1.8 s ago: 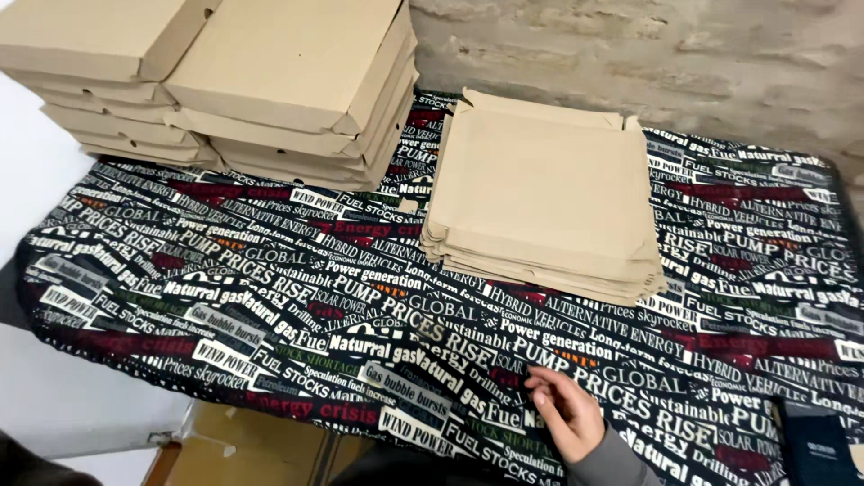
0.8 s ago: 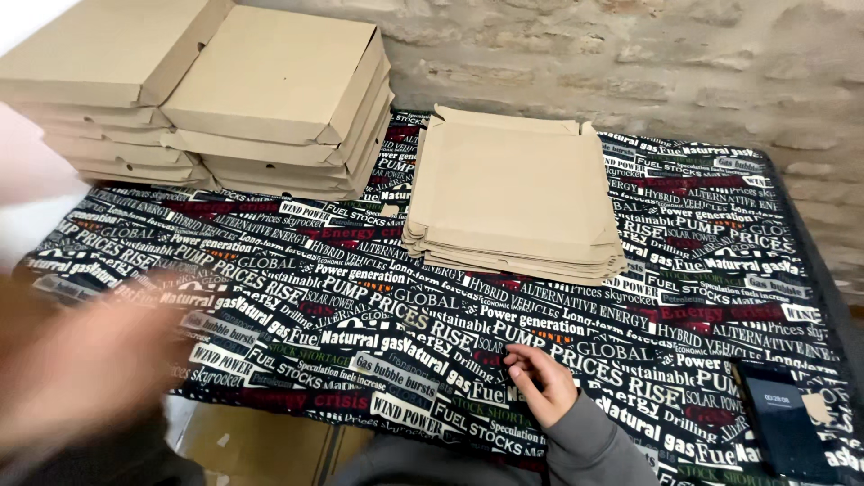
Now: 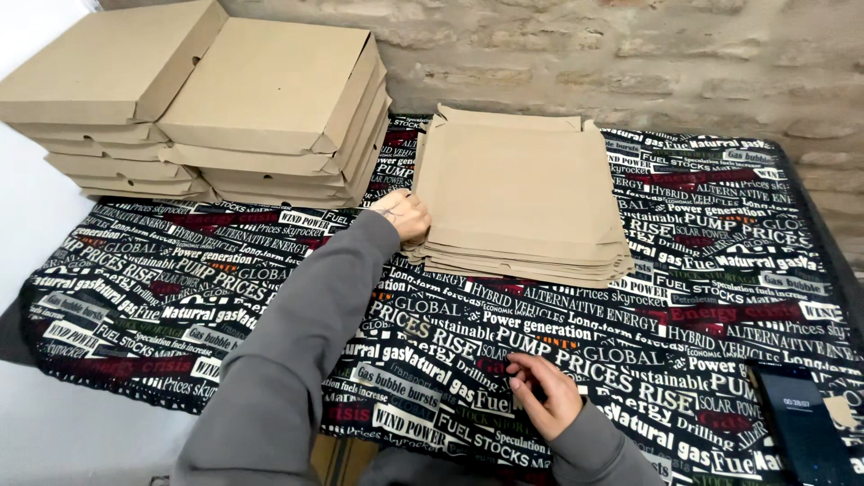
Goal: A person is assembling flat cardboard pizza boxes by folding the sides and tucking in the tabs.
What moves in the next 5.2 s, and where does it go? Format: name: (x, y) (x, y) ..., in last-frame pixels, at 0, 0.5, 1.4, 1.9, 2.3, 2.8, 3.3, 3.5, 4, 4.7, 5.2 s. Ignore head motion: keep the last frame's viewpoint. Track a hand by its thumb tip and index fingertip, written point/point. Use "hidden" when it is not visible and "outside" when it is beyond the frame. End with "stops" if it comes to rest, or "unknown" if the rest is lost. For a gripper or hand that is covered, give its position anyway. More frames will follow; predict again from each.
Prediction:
plain cardboard pizza box lid: (517, 186) (532, 227) (501, 203) (510, 189) (497, 195) (506, 192) (509, 188) (505, 186) (494, 200) (505, 246) (492, 265)
left hand: (413, 216)/(414, 223) (470, 301)/(470, 298) (410, 246)/(407, 231) (414, 250)/(420, 242) (426, 254)/(421, 248) (430, 250)/(426, 236) (429, 249)/(431, 229) (427, 255)/(427, 248) (432, 265)/(419, 249) (410, 296)/(413, 292) (385, 304)/(390, 297)
right hand: (516, 381)/(510, 356) (519, 334)/(545, 281) (553, 244)/(562, 214) (537, 253)/(527, 241) (506, 263)/(502, 253) (507, 260)/(505, 250) (506, 260)/(503, 248) (509, 259)/(504, 249) (503, 269)/(499, 267) (613, 220)/(625, 210) (622, 210)/(620, 212)

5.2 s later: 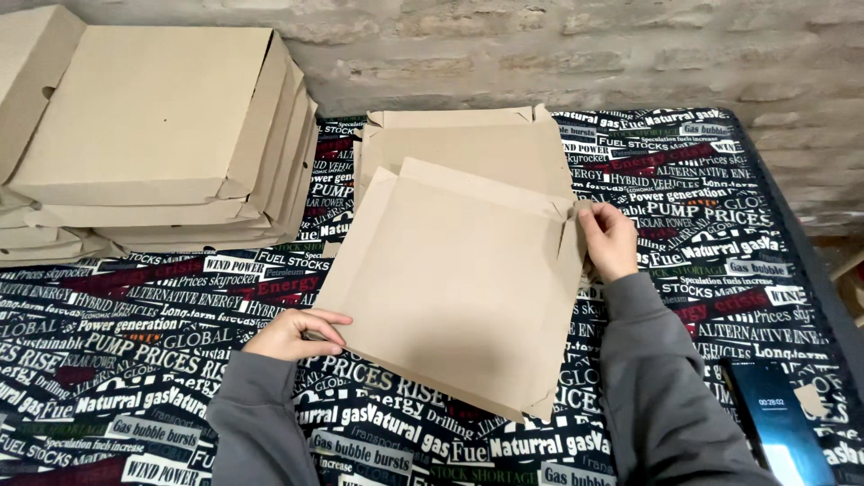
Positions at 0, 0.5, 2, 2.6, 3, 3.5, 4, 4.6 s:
plain cardboard pizza box lid: (452, 286) (456, 284) (438, 211) (444, 212) (432, 208) (441, 211) stops
left hand: (339, 354)/(343, 344) (341, 347)/(346, 339) (377, 309)/(367, 295) (371, 317)/(364, 314) (382, 308)/(378, 304) (378, 315)/(378, 311) (377, 303)/(377, 299) (375, 301)/(371, 301)
right hand: (583, 211)/(581, 211) (582, 207)/(581, 207) (542, 227)/(547, 207) (561, 215)/(567, 209) (487, 268)/(489, 242) (466, 279)/(467, 277) (462, 284)/(463, 284) (460, 289)/(460, 288)

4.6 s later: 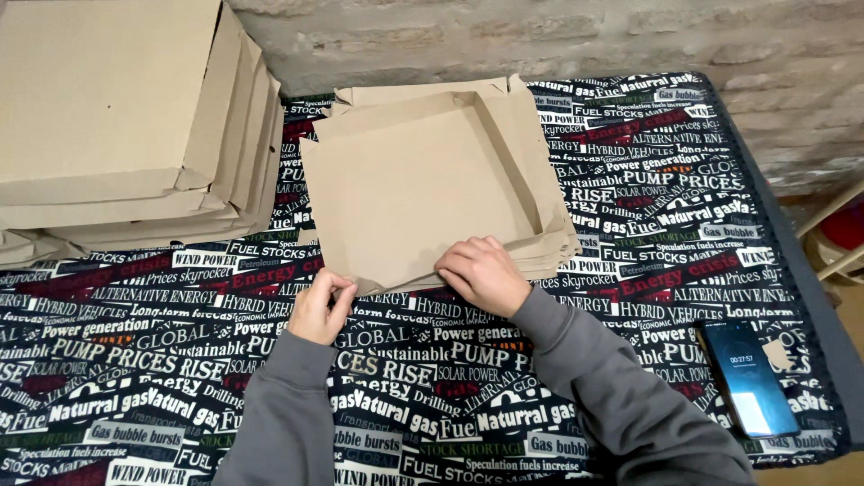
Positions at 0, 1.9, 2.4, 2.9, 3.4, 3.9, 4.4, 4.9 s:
plain cardboard pizza box lid: (419, 189) (423, 184) (427, 185) (425, 185) (369, 162) (118, 116) (87, 91) (87, 91)
left hand: (354, 289)/(349, 289) (361, 280)/(353, 276) (364, 276)/(355, 273) (367, 275)/(345, 273) (277, 291)/(243, 294) (17, 234)/outside outside (351, 263)/(344, 255)

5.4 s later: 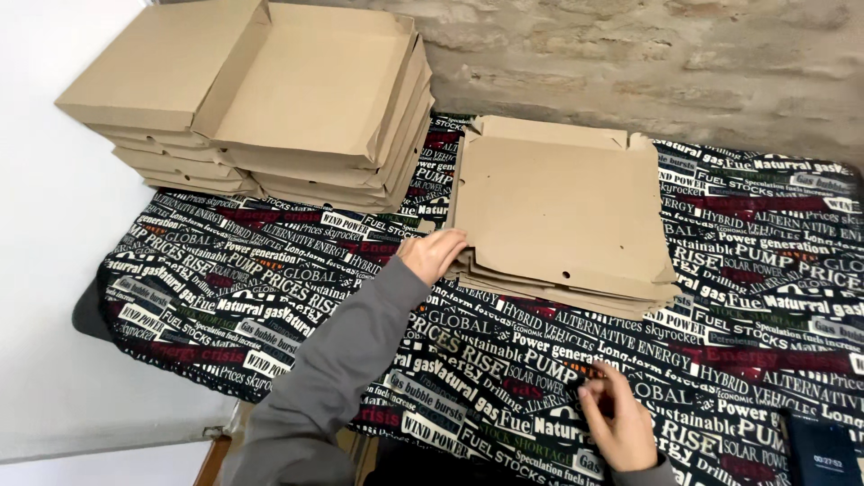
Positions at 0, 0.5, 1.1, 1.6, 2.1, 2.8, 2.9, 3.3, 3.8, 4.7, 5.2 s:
cardboard pizza box base with holes: (562, 209) (556, 223) (555, 242) (547, 267) (547, 373) (548, 357) (554, 355) (560, 338) (566, 322) (573, 327) (573, 335)
left hand: (463, 247)/(465, 237) (456, 285)/(459, 284) (473, 308)/(468, 304) (451, 337)/(453, 329) (417, 412)/(422, 405) (423, 402)/(427, 397) (424, 397)/(427, 391) (427, 380)/(433, 381) (436, 374)/(440, 370) (432, 377)/(438, 378) (425, 374)/(439, 380)
right hand: (583, 395)/(593, 364) (540, 293)/(541, 274) (522, 321)/(526, 316) (551, 382)/(555, 334) (699, 315)/(684, 307) (717, 292)/(696, 284) (719, 283)/(696, 267) (718, 260)/(687, 239) (744, 245)/(719, 223) (769, 250)/(728, 235) (778, 253)/(728, 249)

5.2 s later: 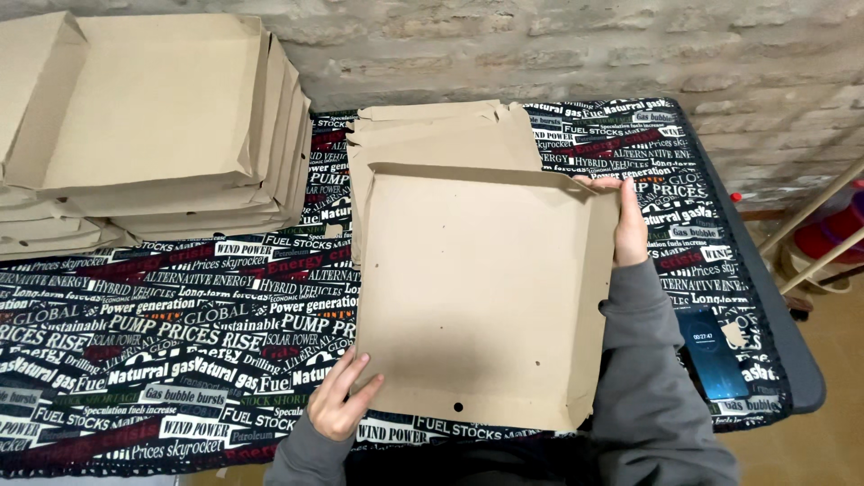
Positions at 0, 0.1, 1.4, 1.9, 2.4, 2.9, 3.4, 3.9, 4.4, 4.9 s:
plain cardboard pizza box lid: (155, 104) (155, 104) (155, 104) (155, 104) (155, 104) (155, 104) (156, 100) (225, 125) (504, 177) (457, 222)
cardboard pizza box base with holes: (482, 293) (482, 293) (445, 222) (458, 217) (458, 217) (455, 218) (440, 230) (431, 236) hidden hidden
left hand: (364, 375)/(379, 376) (362, 376)/(379, 377) (522, 332)/(502, 319) (511, 322)/(508, 339) (500, 315)/(493, 327) (465, 263)/(443, 251) (253, 141)/(249, 142) (172, 229)/(148, 225) (348, 252)/(364, 252) (378, 279)/(356, 274)
right hand: (630, 179)/(594, 185) (625, 179)/(590, 186) (514, 264)/(521, 237) (510, 263)/(524, 238) (516, 263)/(523, 241) (526, 256)/(532, 241) (533, 253)/(529, 242) (572, 256)/(570, 241) (596, 280)/(578, 258) (542, 282)/(543, 281)

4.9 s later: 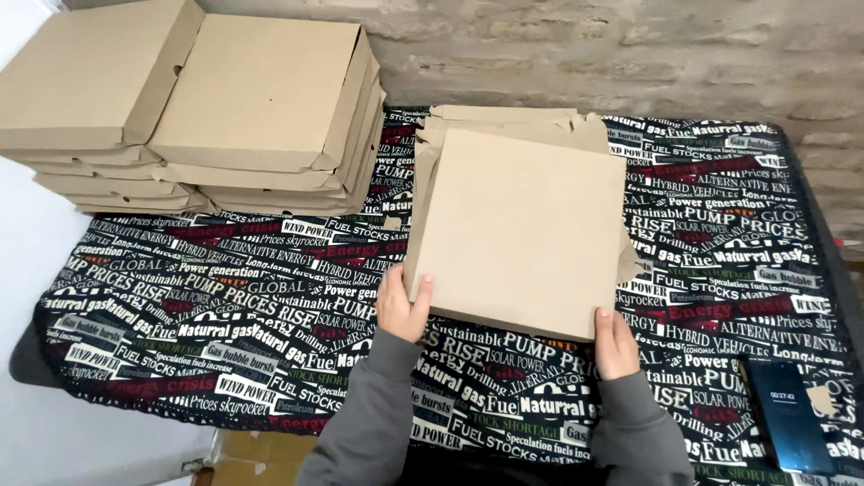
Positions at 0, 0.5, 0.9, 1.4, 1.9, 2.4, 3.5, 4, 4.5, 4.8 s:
plain cardboard pizza box lid: (520, 232) (511, 239) (508, 282) (488, 308) (487, 311) (488, 310) (483, 314) (484, 319) (469, 310) (420, 258)
left hand: (431, 278)/(410, 269) (426, 292)/(402, 276) (412, 268)/(409, 266) (390, 237)/(388, 241) (384, 234)/(377, 226) (371, 231)/(376, 226) (346, 239)/(363, 239) (353, 234)/(382, 239) (342, 218)/(357, 222) (272, 214)/(286, 192)
right hand: (600, 306)/(600, 305) (594, 304)/(593, 304) (606, 346)/(596, 332) (595, 361)/(587, 346) (592, 358)/(586, 341) (598, 358)/(600, 328) (596, 360)/(599, 326) (599, 360)/(599, 326) (588, 350)/(580, 314) (556, 281)/(542, 253)

